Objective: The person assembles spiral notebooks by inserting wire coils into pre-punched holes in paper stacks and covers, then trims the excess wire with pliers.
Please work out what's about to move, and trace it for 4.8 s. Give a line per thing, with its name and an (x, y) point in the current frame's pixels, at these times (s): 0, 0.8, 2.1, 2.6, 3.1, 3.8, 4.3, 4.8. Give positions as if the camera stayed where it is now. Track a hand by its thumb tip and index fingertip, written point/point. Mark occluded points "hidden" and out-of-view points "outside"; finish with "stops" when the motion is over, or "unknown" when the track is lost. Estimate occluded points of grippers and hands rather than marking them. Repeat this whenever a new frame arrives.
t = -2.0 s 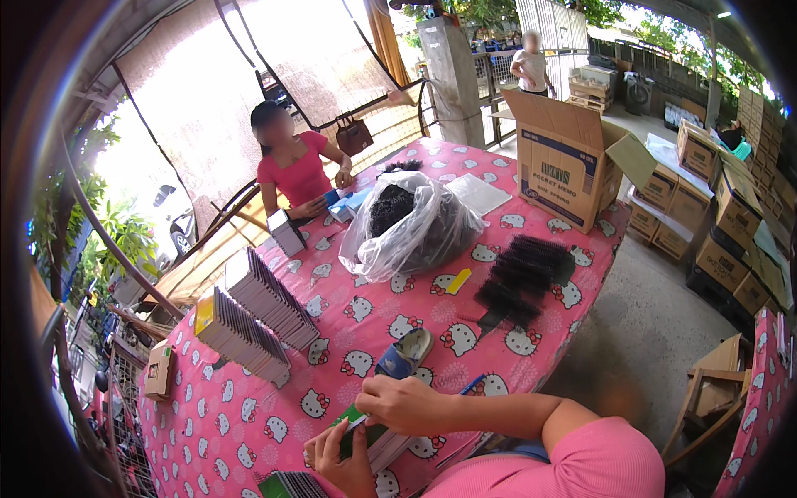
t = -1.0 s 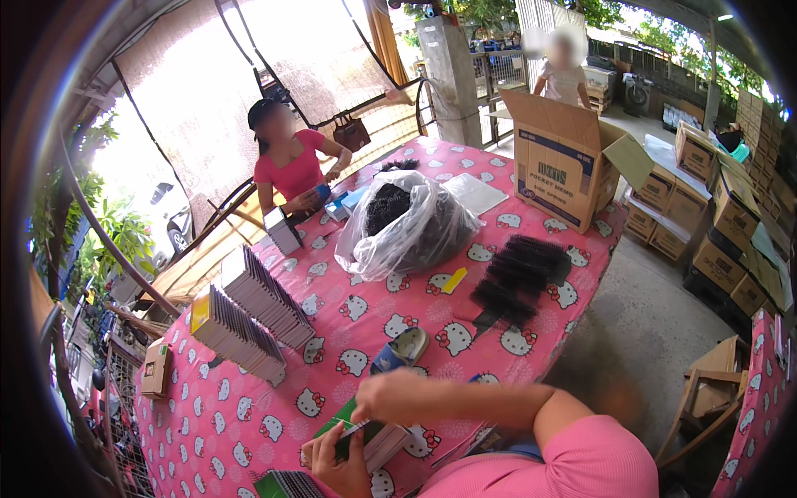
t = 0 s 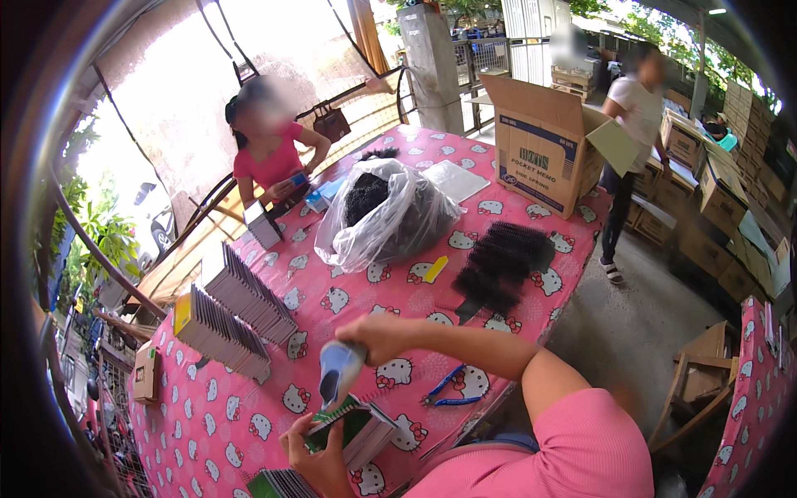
blue slide sandal: (340, 367) (324, 385) (362, 363) stops
blue-handled pliers: (448, 391) (448, 391) (376, 445) (395, 450) (445, 406) (426, 415) stops
green notebook: (336, 426) (342, 423) (337, 418) (339, 424) outside (267, 492) stops
green notebook: hidden hidden (313, 442) (313, 442) (313, 442) (333, 424) stops
left hand: (336, 423)/(312, 418) (317, 437)/(295, 425) (362, 446)/(351, 443) (360, 445)/(350, 444) outside (322, 438)/(276, 430) (340, 409)/(334, 406) (350, 412)/(334, 408)
right hand: (364, 372)/(339, 361) (338, 382)/(307, 372) (396, 451)/(373, 428) (394, 438)/(396, 447) (427, 399)/(419, 378) (358, 407)/(351, 393) (455, 303)/(451, 294) (375, 388)/(358, 378)

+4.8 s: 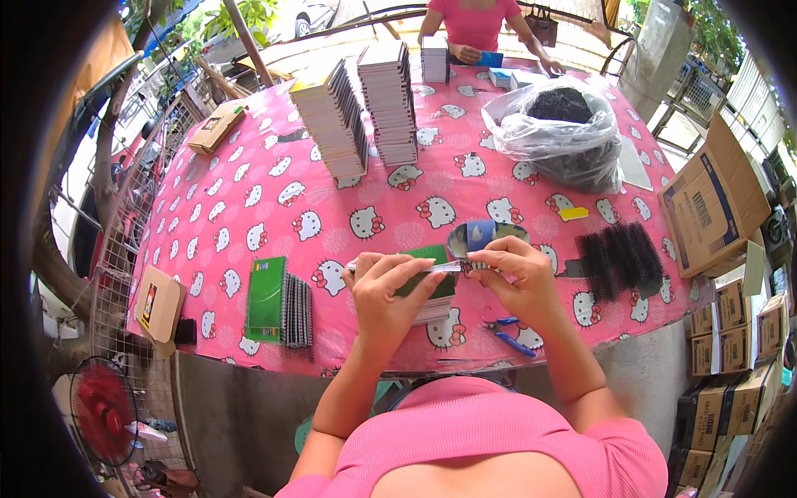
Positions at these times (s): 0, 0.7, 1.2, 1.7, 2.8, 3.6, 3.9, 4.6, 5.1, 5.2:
blue slide sandal: (486, 237) (486, 237) (486, 237) (549, 199) (492, 238) (497, 254) stops
blue-handled pliers: (508, 334) (508, 334) (508, 334) (508, 334) (508, 334) (475, 331) (447, 334) (504, 332) stops
green notebook: (417, 273) (417, 273) (410, 275) (421, 273) (422, 260) (415, 272) (411, 275) (269, 297) (271, 306) (273, 302)
black spiral wire coil: (479, 265) (483, 267) (480, 267) (509, 272) (427, 240) (429, 276) (435, 281) (288, 295) (294, 310) (297, 303)
left hand: (437, 277)/(426, 261) (438, 278)/(427, 260) (434, 279)/(423, 262) (436, 272)/(420, 249) (387, 269)/(380, 258) (415, 312)/(401, 305) (412, 315)/(405, 313) (240, 311)/(241, 318) (238, 328)/(251, 317) (238, 327)/(251, 319)
right hand: (480, 272)/(476, 250) (458, 272)/(465, 257) (460, 257)/(465, 238) (504, 226)/(498, 206) (519, 254)/(515, 234) (469, 343)/(477, 313) (440, 348)/(449, 313) (486, 297)/(494, 280) (305, 279)/(274, 254) (313, 266)/(284, 232)

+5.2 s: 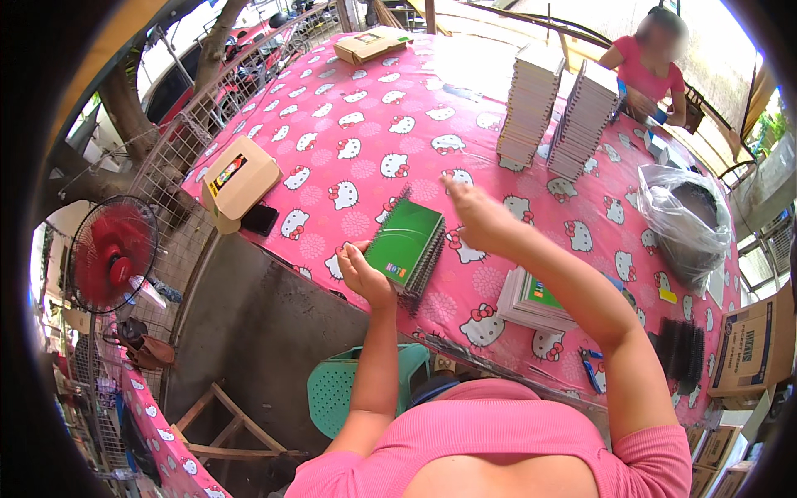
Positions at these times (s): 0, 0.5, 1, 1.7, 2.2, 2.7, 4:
green notebook: (542, 294) (579, 290) (579, 280) (575, 279) (580, 278) (580, 279) (607, 274)
left hand: (346, 248)/(362, 246) (480, 226)/(460, 193) (544, 273)/(536, 229) (524, 272)/(517, 251) (526, 271)/(534, 248) (532, 268)/(539, 249) (565, 264)/(566, 246)
right hand: (467, 228)/(452, 180) (599, 297)/(610, 286) (596, 284)/(602, 273) (593, 282)/(594, 276) (596, 283)/(603, 277) (594, 284)/(600, 278) (619, 281)/(620, 268)

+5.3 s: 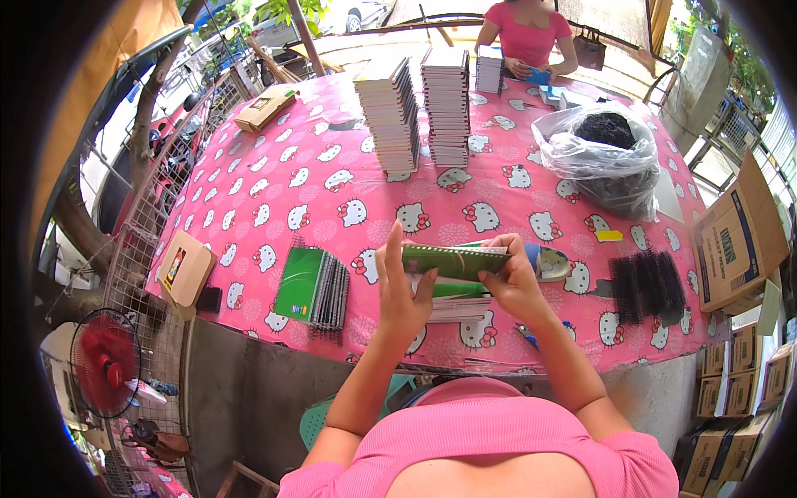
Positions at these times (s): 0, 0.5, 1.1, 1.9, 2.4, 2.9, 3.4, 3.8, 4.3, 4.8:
blue slide sandal: (543, 263) (543, 263) (543, 263) (543, 263) (543, 263) (543, 263) (543, 263) (543, 263) (543, 263) (560, 214)
green notebook: (453, 261) (458, 271) (464, 276) (458, 273) (459, 275) (459, 273) (456, 272) (454, 275) (457, 277) (470, 267)
black spiral wire coil: hidden hidden hidden hidden (538, 262) (520, 271) (511, 268) (507, 273) (524, 278) (548, 258)
left hand: (428, 267)/(399, 223) (434, 285)/(421, 240) (466, 268)/(463, 259) (482, 270)/(472, 264) (480, 274)/(470, 268) (481, 273)/(468, 261) (473, 278)/(469, 262) (470, 280)/(467, 264) (474, 278)/(471, 266) (481, 261)/(466, 248)
right hand: (476, 274)/(487, 247) (470, 282)/(483, 259) (567, 256)/(580, 242) (630, 269)/(635, 264) (523, 270)/(515, 253) (506, 276)/(500, 257) (490, 273)/(500, 260) (491, 273)/(497, 265) (523, 246)/(525, 240) (553, 233)/(559, 217)

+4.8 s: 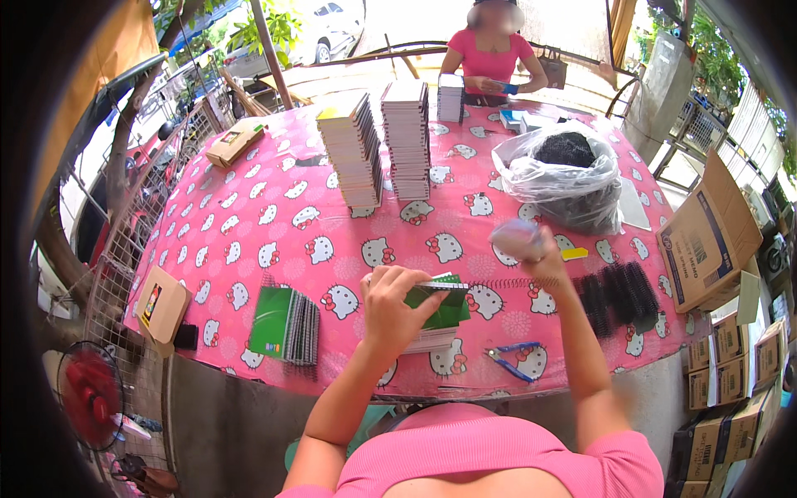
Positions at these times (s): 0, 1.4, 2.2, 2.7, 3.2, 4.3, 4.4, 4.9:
blue slide sandal: (518, 240) (478, 244) (507, 280) stops
blue-handled pliers: (511, 359) (511, 359) (505, 359) (459, 354) (442, 359) (496, 374) stops
green notebook: (432, 299) (424, 304) (417, 287) (422, 300) (416, 305) (271, 323) stops
green notebook: (448, 312) (448, 312) (448, 312) (448, 312) (448, 312) (444, 306) (448, 300) (421, 311)
black spiral wire coil: (508, 284) (427, 281) (430, 274) (435, 303) (430, 303) hidden hidden hidden
left hand: (442, 293)/(427, 281) (386, 295)/(379, 273) (413, 293)/(399, 287) (426, 332)/(417, 327) (414, 330)/(409, 327) (314, 293)/(292, 255) (352, 307)/(326, 265) (404, 316)/(400, 292)
right hand: (515, 258)/(520, 241) (503, 252)/(500, 235) (505, 361)/(510, 337) (457, 366)/(461, 331) (450, 362)/(441, 352) (462, 292)/(476, 276) (465, 288)/(481, 269) (434, 318)/(451, 306)

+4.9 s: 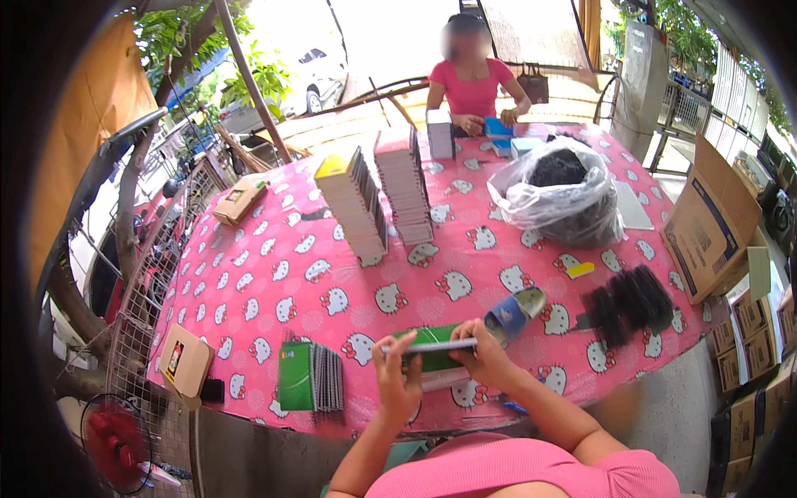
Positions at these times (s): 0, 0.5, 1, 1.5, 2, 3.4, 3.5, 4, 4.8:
blue slide sandal: (514, 314) (514, 314) (514, 314) (514, 314) (514, 314) (511, 316) (515, 312) (532, 298) (485, 348)
green notebook: (436, 351) (432, 346) (440, 343) (438, 346) (439, 345) (444, 348) (447, 347) (450, 343) (448, 328)
black spiral wire coil: hidden hidden (499, 332) (491, 337) (492, 337) (506, 339) (512, 339) (508, 341) (447, 316)
left hand: (420, 358)/(413, 336) (449, 347)/(446, 337) (455, 344)/(447, 333) (460, 345)/(452, 337) (459, 345)/(453, 335) (456, 349)/(445, 335) (458, 348)/(446, 335) (458, 342)/(445, 323) (434, 327)/(420, 322)
right hand: (450, 355)/(463, 342) (574, 305)/(586, 301) (500, 338)/(494, 324) (484, 345)/(475, 334) (484, 341)/(479, 332) (530, 311)/(528, 288) (530, 315)/(531, 290) (513, 304)/(503, 281) (468, 288)/(473, 233)

